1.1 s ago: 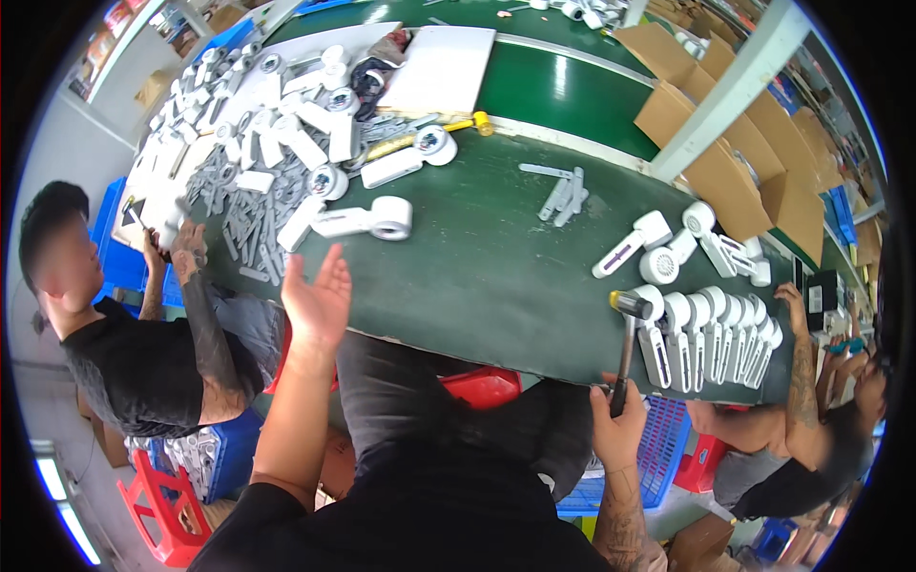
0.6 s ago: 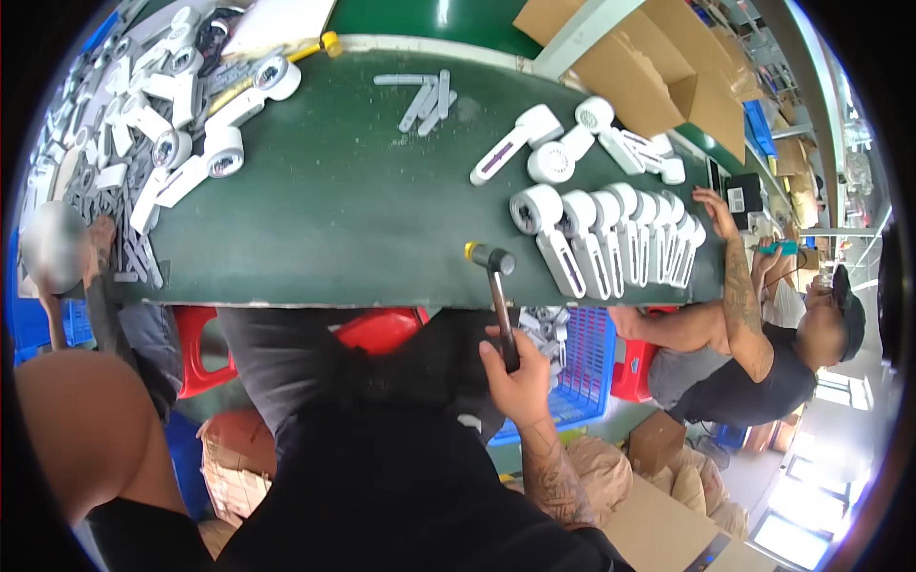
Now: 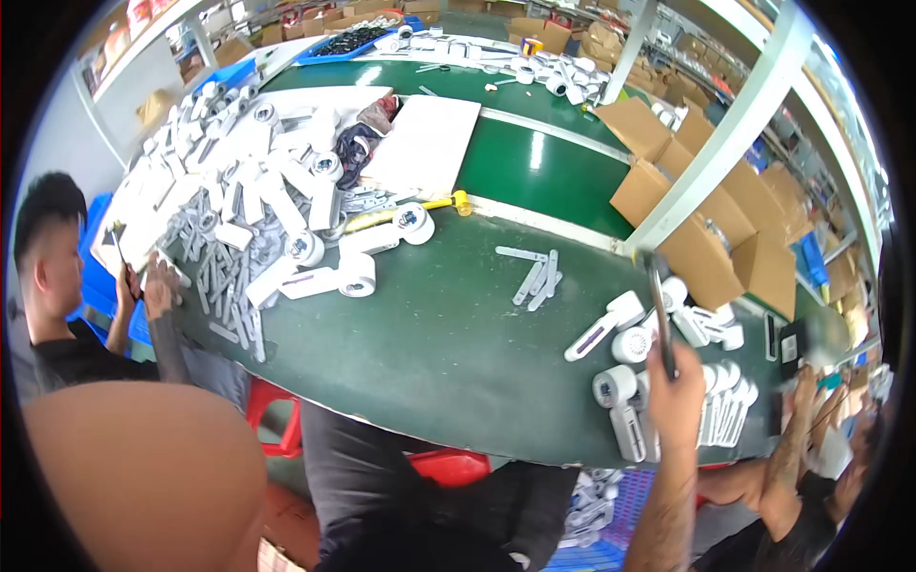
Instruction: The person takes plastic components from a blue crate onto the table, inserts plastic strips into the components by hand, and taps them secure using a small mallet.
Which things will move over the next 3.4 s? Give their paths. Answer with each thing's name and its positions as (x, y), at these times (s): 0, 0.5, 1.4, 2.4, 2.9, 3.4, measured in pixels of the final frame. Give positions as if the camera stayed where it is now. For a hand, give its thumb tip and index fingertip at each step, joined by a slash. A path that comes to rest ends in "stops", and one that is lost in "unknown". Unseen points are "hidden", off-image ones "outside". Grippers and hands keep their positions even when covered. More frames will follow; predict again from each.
small mallet with dark handle: (661, 315) (586, 270) (533, 301) (569, 303) stops
white plastic handheld fan body: (605, 326) (605, 326) (508, 334) (508, 357) (518, 356) (523, 359)
left hand: (50, 321)/(65, 286) (363, 76)/(385, 85) (472, 348)/(461, 319) (474, 372)/(459, 349) (493, 352)/(499, 344) (497, 355)/(499, 349)
right hand: (655, 350)/(659, 334) (601, 311)/(606, 288) (519, 363)/(549, 314) (532, 346)/(550, 337) stops

